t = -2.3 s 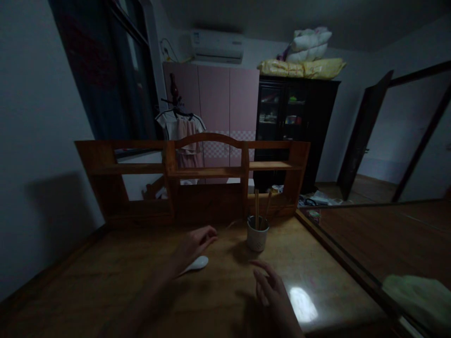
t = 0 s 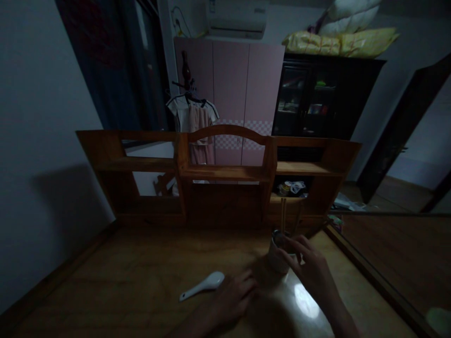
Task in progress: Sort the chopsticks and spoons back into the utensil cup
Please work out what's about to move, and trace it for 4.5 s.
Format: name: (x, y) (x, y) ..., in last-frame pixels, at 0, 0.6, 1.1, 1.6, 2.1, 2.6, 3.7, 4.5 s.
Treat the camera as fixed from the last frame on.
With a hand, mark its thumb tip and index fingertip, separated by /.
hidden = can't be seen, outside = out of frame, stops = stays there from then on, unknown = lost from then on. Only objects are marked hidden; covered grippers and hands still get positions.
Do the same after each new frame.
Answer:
white ceramic soup spoon: (205, 284) (204, 286) (209, 260) (288, 288) (277, 296) (353, 242) (283, 251) (283, 250)
left hand: (255, 294)/(260, 292) (259, 312)/(254, 312) (258, 298)/(252, 306) (262, 297)/(259, 264) (261, 304)/(263, 304) (257, 293)/(263, 289) (254, 297)/(263, 290) (255, 296)/(263, 291)
right hand: (284, 253)/(284, 244) (218, 287)/(215, 267) (215, 267)/(216, 262) (286, 294)/(286, 288) (282, 301)/(282, 300) (374, 255)/(367, 246) (291, 250)/(289, 252) (299, 245)/(295, 238)

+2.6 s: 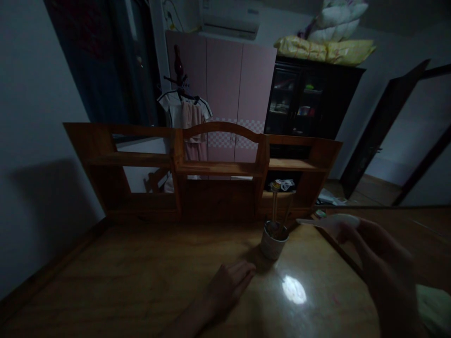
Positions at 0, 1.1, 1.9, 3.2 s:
white ceramic soup spoon: (333, 223) (274, 239) stops
right hand: (348, 232)/(343, 226) (281, 237)/(280, 239) (288, 231)/(285, 226) (315, 281)/(308, 286)

